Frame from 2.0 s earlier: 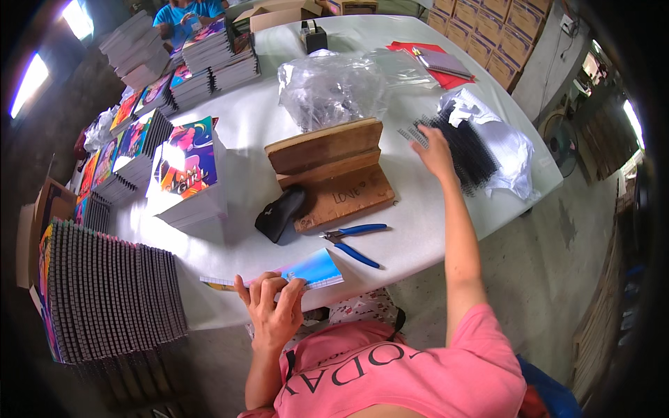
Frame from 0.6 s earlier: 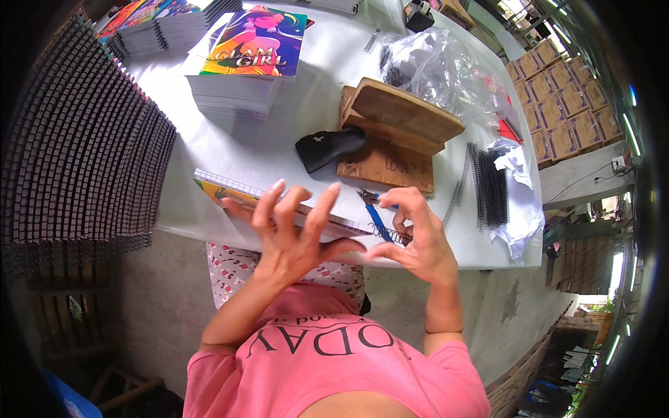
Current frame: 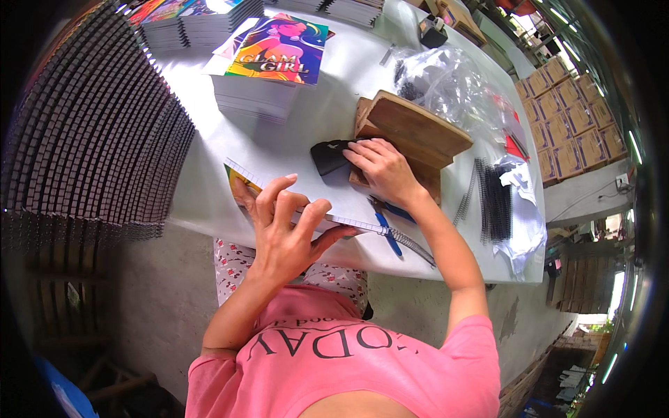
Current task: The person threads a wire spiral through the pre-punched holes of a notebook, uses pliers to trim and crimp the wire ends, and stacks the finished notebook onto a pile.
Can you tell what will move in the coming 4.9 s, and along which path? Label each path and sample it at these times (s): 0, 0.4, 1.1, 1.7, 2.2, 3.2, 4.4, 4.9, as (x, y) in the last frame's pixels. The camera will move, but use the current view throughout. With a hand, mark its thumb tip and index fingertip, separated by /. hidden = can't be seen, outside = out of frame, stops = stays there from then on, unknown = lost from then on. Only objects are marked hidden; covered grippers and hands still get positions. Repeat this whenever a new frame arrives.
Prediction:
Glam Girl notebook: (293, 209) (292, 208) (285, 199) (320, 197) (323, 189) (330, 210) (258, 159) (275, 153)
black rubber pad: (334, 157) (386, 219) (393, 205) (339, 170) (361, 166) (284, 176) (375, 158) (375, 158)
blue-handled pliers: (387, 219) (387, 219) (387, 219) (387, 219) (387, 219) hidden (295, 213) (278, 236)
black wire spiral: (410, 243) (404, 239) (394, 236) (361, 189) (362, 177) (331, 197) (285, 152) (292, 149)
left hand: (346, 230)/(325, 209) (353, 230)/(318, 216) (350, 228)/(317, 193) (307, 203)/(275, 176) (314, 201)/(276, 167) (305, 206)/(242, 170) (250, 193)/(241, 171) (248, 195)/(233, 171)
right hand: (365, 166)/(351, 152) (387, 217)/(386, 209) (385, 207)/(387, 203) (353, 167)/(339, 155) (339, 164)/(329, 159) (307, 178)/(286, 167) (284, 239)/(277, 202) (290, 243)/(274, 213)

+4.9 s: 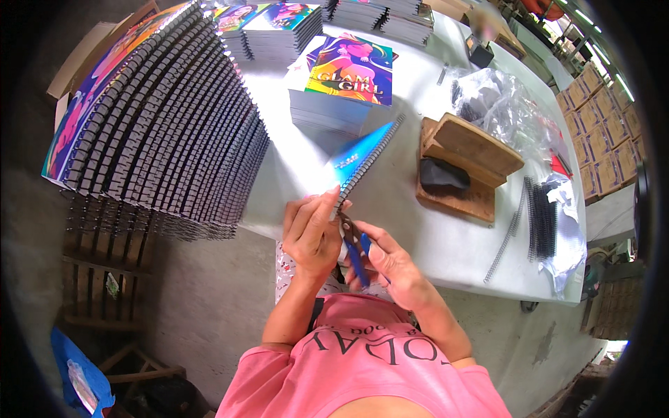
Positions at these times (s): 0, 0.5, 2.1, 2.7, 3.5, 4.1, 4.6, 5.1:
Glam Girl notebook: (353, 167) (397, 191) (108, 79) stops
Glam Girl notebook: (349, 69) (349, 69) (349, 69) (410, 63) (377, 221) (387, 212) (380, 209) (380, 206)
blue-handled pliers: (354, 245) (435, 237) stops
black wire spiral: (368, 164) (397, 155) (111, 89) (111, 89) hidden hidden hidden hidden
black wire spiral: (506, 240) (506, 240) (506, 240) (506, 240) (506, 240) (500, 252) (489, 240) (472, 219)
left hand: (331, 204)/(322, 181) (305, 198)/(294, 158) (238, 295)/(176, 237) (360, 78)/(308, 54) (346, 234)/(313, 196) (402, 227)/(416, 204) (432, 232)/(414, 207) (435, 227)/(417, 203)
right hand: (371, 250)/(355, 223) (449, 215)/(463, 181) (396, 42)/(411, 42) (419, 75)/(439, 74) (388, 243)/(398, 233) (504, 242)/(519, 231) (465, 235)/(461, 219) (457, 225)/(458, 211)

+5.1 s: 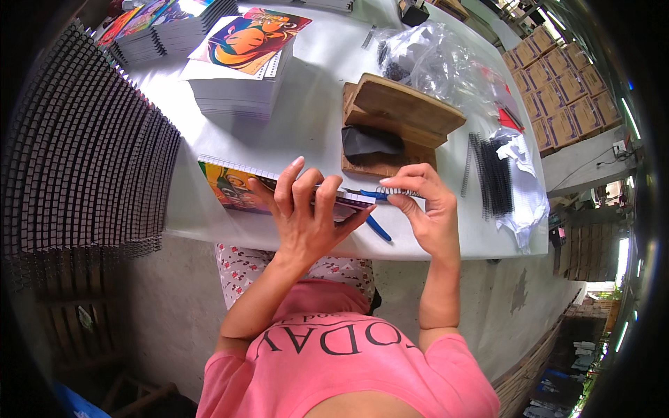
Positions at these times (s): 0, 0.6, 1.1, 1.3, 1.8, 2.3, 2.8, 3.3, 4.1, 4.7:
Glam Girl notebook: (284, 193) (282, 193) (282, 193) (282, 195) (277, 197) (270, 196) (231, 211) (240, 226) (276, 222) (285, 217)
black rubber pad: (371, 142) (371, 142) (371, 142) (371, 142) (369, 149) (365, 187) (380, 190) (365, 202) (330, 148) (280, 166)
black wire spiral: (401, 192) (395, 192) (388, 206) (400, 210) (397, 224) (385, 215) (361, 220) (318, 209) (327, 199) (301, 198)
left hand: (365, 203)/(336, 180) (366, 208)/(336, 185) (364, 207)/(335, 183) (341, 204)/(319, 176) (348, 211)/(321, 185) (345, 210)/(313, 195) (349, 213)/(302, 164) (311, 198)/(269, 178) (311, 197)/(262, 165) (305, 199)/(244, 163)
right hand: (389, 199)/(387, 183) (387, 203)/(389, 186) (383, 210)/(377, 194) (390, 199)/(381, 182) (395, 155)/(381, 137) (373, 187)/(366, 176) (359, 198)/(353, 186) (348, 192)/(340, 186) (336, 159)/(316, 143) (304, 168)/(275, 157)

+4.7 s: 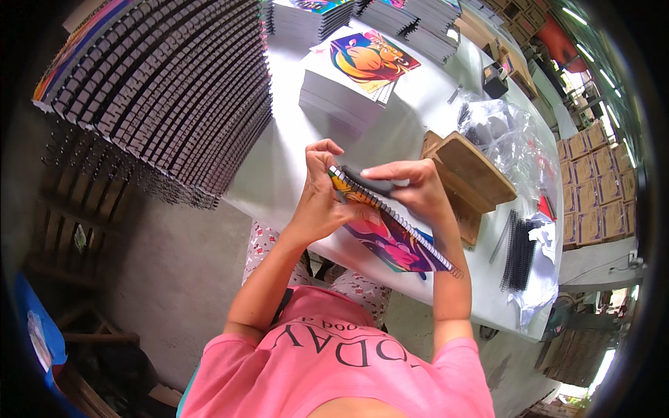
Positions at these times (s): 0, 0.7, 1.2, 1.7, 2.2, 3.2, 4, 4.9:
Glam Girl notebook: (389, 228) (339, 147) (349, 152) (353, 157) (373, 176) hidden (124, 13) (127, 0)
black rubber pad: (371, 184) (447, 204) stops
blue-handled pliers: (423, 256) (423, 256) (374, 227) (352, 229) (406, 239) (415, 249) stops
black wire spiral: (397, 217) (350, 149) (358, 154) (368, 160) (376, 149) hidden (169, 29) (154, 8)
left hand: (378, 220)/(341, 168) (317, 183)/(310, 160) (321, 188)/(320, 168) (323, 197)/(333, 175) (308, 169)/(275, 140) unknown
right hand: (385, 193)/(368, 174) (408, 246)/(428, 219) (361, 245)/(367, 212) (348, 244)/(348, 209) (401, 253)/(407, 231) unknown

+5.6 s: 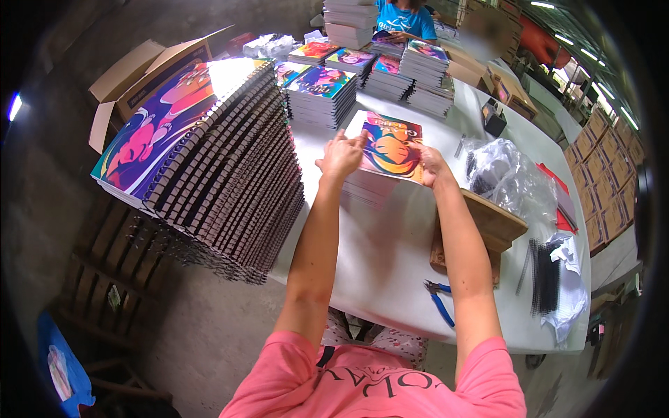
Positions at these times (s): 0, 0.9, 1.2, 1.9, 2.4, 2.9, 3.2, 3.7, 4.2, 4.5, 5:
orange illustrated notebook: (390, 146) (410, 130) (412, 135) (393, 233) (378, 261) (384, 274) (393, 278) (388, 275) (388, 276) (385, 276) (381, 278)
black wire spiral: (524, 270) (524, 270) (524, 270) (524, 270) (524, 270) (524, 270) (523, 269) (498, 310) (456, 297) (459, 303) (447, 316)
left hand: (367, 132)/(356, 140) (360, 129)/(359, 129) (370, 127)/(375, 137) (371, 227)/(315, 170) (355, 260)/(326, 237) (393, 284)/(398, 265) (395, 290)/(403, 282) (405, 290)/(416, 271) (419, 291)/(409, 286) (416, 292)/(407, 283) (417, 299)/(398, 290)
right hand: (405, 144)/(398, 144) (434, 144)/(432, 129) (437, 153)/(426, 143) (426, 244)/(414, 216) (400, 279)/(419, 251) (401, 308)/(410, 288) (528, 247)/(540, 240) (491, 296)/(489, 273) (455, 294)/(453, 286) (452, 298)/(453, 286) (477, 263)/(469, 246)

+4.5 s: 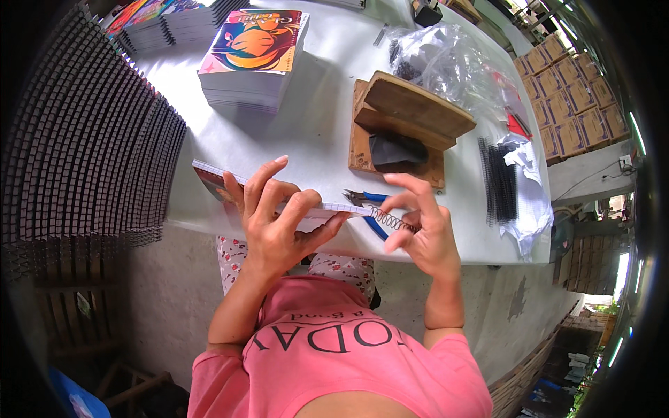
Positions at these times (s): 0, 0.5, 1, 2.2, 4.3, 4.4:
orange illustrated notebook: (277, 201) (272, 205) (271, 200) (293, 208) (247, 151) (247, 150)
black rubber pad: (397, 149) (395, 152) (405, 213) (370, 200) (388, 155) (388, 155)
blue-handled pliers: (369, 208) (369, 208) (369, 208) (369, 208) (334, 222) (310, 228)
black wire spiral: (395, 222) (381, 241) (400, 237) (362, 207) (255, 133) (252, 133)
left hand: (332, 212)/(314, 205) (332, 223)/(303, 215) (341, 224)/(298, 211) (306, 193)/(258, 169) (236, 180)/(216, 156) (238, 181)/(217, 156)
right hand: (382, 218)/(381, 201) (416, 166)/(403, 147) (386, 220)/(384, 211) (341, 188)/(320, 181) (340, 226)/(339, 199) (328, 231)/(326, 200)

